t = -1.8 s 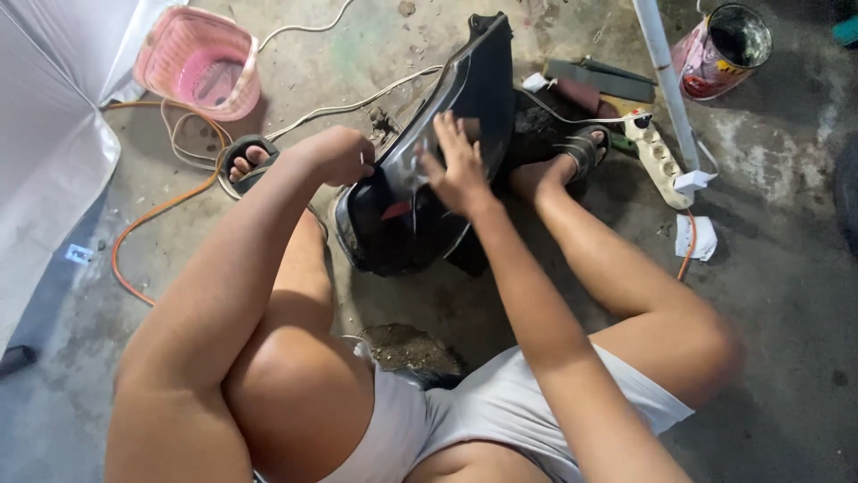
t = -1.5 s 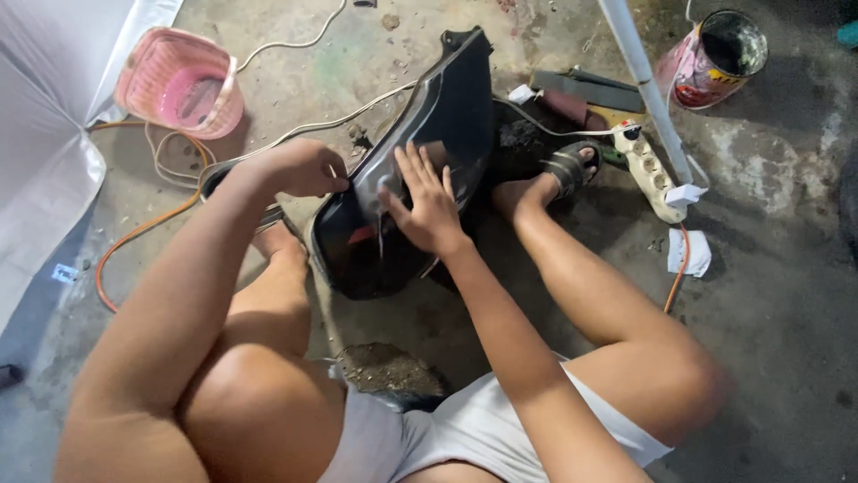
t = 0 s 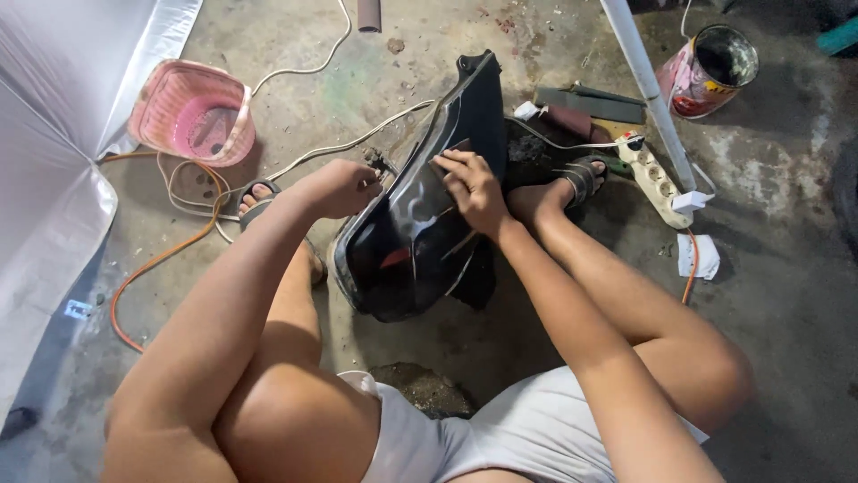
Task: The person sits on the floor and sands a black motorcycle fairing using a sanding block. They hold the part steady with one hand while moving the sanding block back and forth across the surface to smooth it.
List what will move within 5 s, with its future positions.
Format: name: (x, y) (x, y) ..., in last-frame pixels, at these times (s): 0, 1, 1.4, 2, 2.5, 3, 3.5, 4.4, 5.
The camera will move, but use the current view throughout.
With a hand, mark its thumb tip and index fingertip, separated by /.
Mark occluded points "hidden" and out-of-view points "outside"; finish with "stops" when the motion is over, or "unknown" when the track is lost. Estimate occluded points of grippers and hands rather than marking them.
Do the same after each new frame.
brown sandpaper block: (454, 153) (434, 164) (413, 192) (420, 188) (435, 177) (419, 207) (432, 176) (445, 168) (440, 166)
left hand: (376, 190)/(372, 191) (354, 205)/(338, 209) (352, 206)/(337, 211) (369, 198)/(356, 208) (374, 212)/(373, 211) stops
right hand: (446, 178)/(434, 162) (431, 183)/(417, 174) (425, 198)/(409, 186) (405, 241)/(393, 215) (434, 189)/(420, 179) (406, 270)/(396, 233) (420, 216)/(407, 194) (430, 228)/(422, 180) (420, 220)/(412, 175)

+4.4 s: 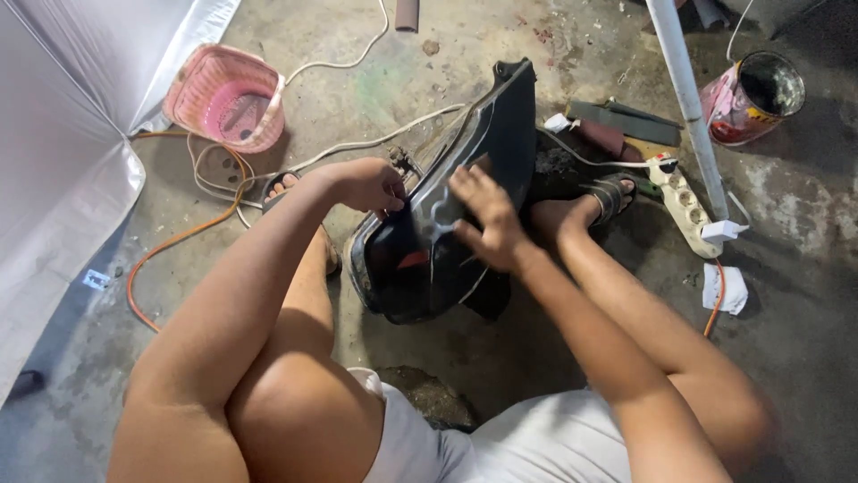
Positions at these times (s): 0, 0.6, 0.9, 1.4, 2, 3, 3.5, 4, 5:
brown sandpaper block: (473, 170) (469, 168) (472, 165) (459, 181) (447, 191) (461, 174) (441, 196) (470, 169) (489, 164)
left hand: (399, 206)/(397, 205) (396, 208)/(395, 204) (398, 207)/(397, 204) (398, 209)/(397, 207) (397, 208)/(397, 204) (310, 137)/(307, 133) (380, 167)/(374, 170) (410, 195)/(406, 192) (415, 204)/(418, 202)
right hand: (452, 228)/(448, 180) (443, 220)/(439, 175) (449, 214)/(443, 172) (440, 239)/(430, 198) (436, 242)/(425, 201) (436, 222)/(431, 182) (418, 265)/(409, 219) (450, 221)/(445, 180) (465, 206)/(470, 165)

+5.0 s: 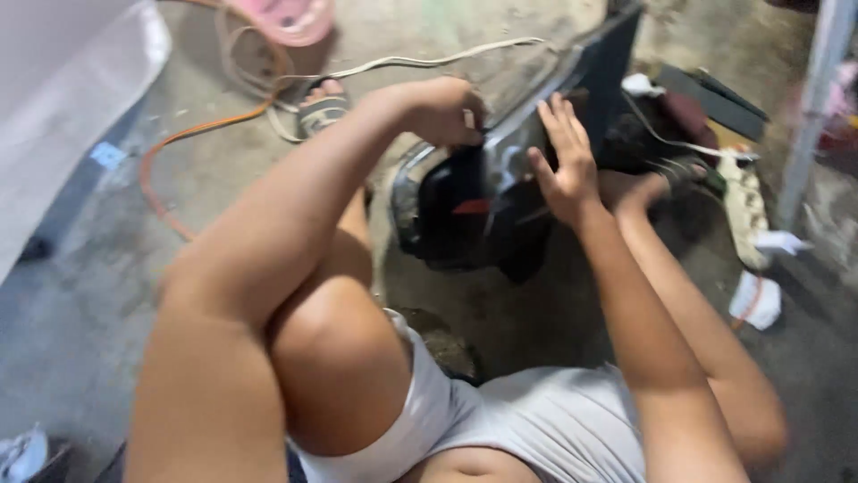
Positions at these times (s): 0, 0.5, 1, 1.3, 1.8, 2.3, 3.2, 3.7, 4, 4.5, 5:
black motorcycle fairing: (516, 154) (504, 157) (507, 154) (504, 155) (503, 156) (500, 153) (497, 150) (495, 150) (498, 147) (494, 154) (499, 149)
brown sandpaper block: (566, 110) (532, 128) (532, 128) (531, 128) (516, 143) (543, 110) (545, 97) (523, 131) (532, 127) (543, 124) (555, 109)
left hand: (470, 141)/(471, 140) (476, 116)/(461, 133) (467, 67)/(446, 77) (472, 113)/(457, 119) (468, 141)/(467, 138) (462, 137)/(456, 134) (454, 134)/(454, 130) (451, 137)/(456, 128) (441, 146)/(455, 129) (436, 144)/(456, 129) (435, 151)/(465, 128)
right hand: (527, 153)/(540, 107) outside/(710, 128) (768, 43)/outside (532, 161)/(521, 126) (480, 218)/(482, 163) (508, 155)/(510, 104) (502, 141)/(510, 92) (490, 181)/(486, 135) (491, 185)/(490, 139) (480, 166)/(507, 110) (475, 120)/(522, 85)

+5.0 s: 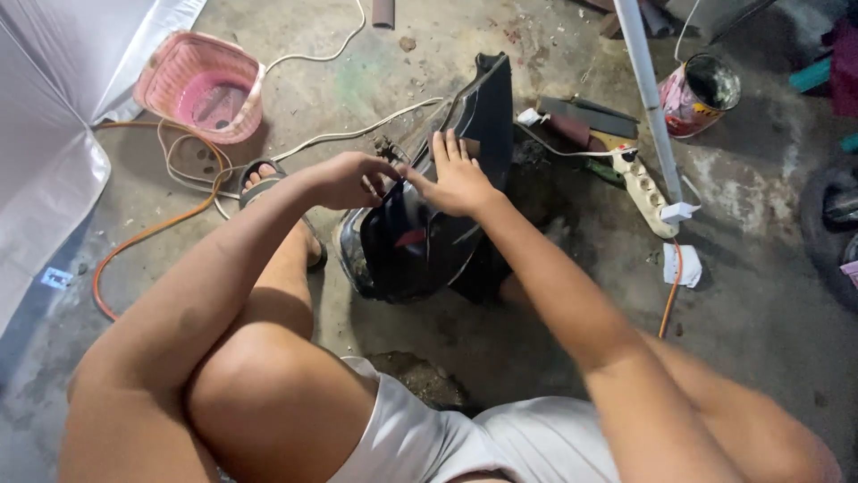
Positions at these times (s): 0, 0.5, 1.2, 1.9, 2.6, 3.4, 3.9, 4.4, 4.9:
black motorcycle fairing: (433, 190) (448, 180) (426, 217) (445, 163) (426, 123) (432, 169) (450, 183) (440, 185) (439, 182)
brown sandpaper block: (464, 148) (478, 165) (451, 186) (461, 134) (450, 108) (453, 147) (464, 153) (447, 152) (465, 133)
left hand: (376, 204)/(398, 180) (350, 188)/(367, 161) (367, 255)/(373, 252) (389, 168)/(395, 161) (389, 129)/(372, 100) (394, 146)/(387, 157) (410, 167)/(403, 197) (385, 170)/(385, 195) (374, 162)/(380, 186)
right hand: (402, 171)/(437, 135) (436, 193)/(456, 153) (442, 269)/(425, 197) (430, 173)/(439, 137) (424, 140)/(430, 102) (432, 191)/(428, 144) (451, 218)/(439, 163) (433, 217)/(422, 161) (435, 177)/(434, 130)

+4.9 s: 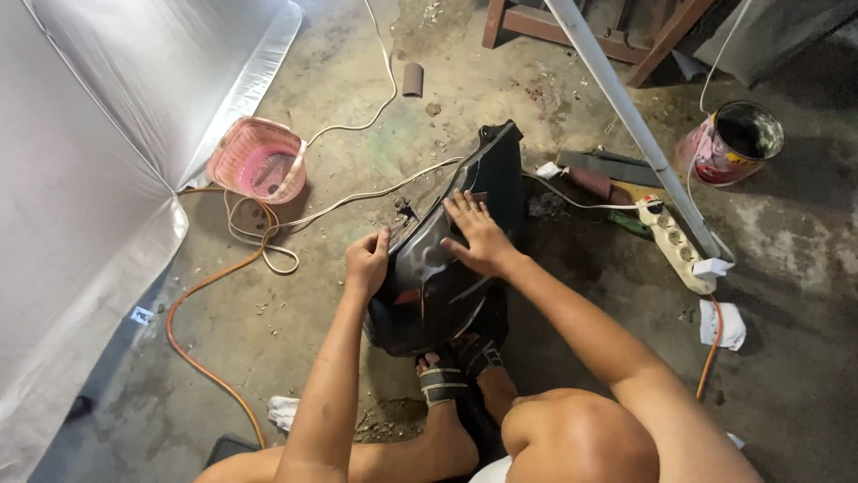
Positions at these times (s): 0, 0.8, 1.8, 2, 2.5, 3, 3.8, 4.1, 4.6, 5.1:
brown sandpaper block: (473, 203) (467, 209) (450, 229) (456, 216) (437, 231) (441, 225) (465, 204) (461, 210) (453, 226) (463, 214)
right hand: (440, 245)/(443, 200) (454, 237)/(442, 219) (440, 262)/(424, 246) (440, 243)/(427, 227) (430, 258)/(418, 251) (430, 254)/(417, 239) (424, 255)/(435, 202) (423, 258)/(431, 209) (407, 282)/(421, 227) (424, 255)/(436, 210)

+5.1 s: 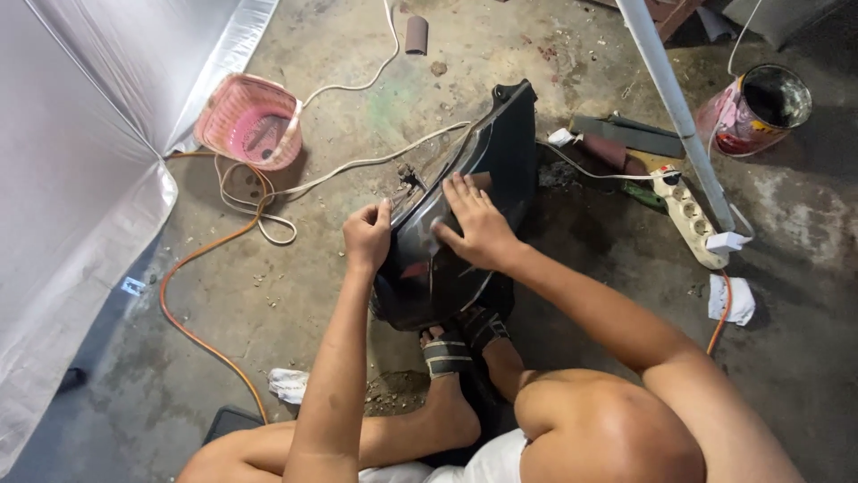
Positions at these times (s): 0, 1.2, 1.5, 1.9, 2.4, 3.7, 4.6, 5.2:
brown sandpaper block: (475, 184) (481, 187) (482, 186) (467, 198) (472, 179) (457, 241) (453, 233) (464, 212)
left hand: (385, 201)/(389, 223) (384, 199)/(386, 224) (383, 201)/(387, 225) (383, 198)/(386, 223) (384, 198)/(386, 222) (384, 197)/(385, 224) (383, 199)/(387, 223) (655, 303)/(632, 320)
right hand: (433, 229)/(445, 180) (433, 227)/(454, 179) (432, 245)/(449, 190) (429, 265)/(434, 206) (441, 226)/(443, 181) (433, 274)/(418, 252) (459, 213)/(450, 210) (448, 221)/(452, 197)

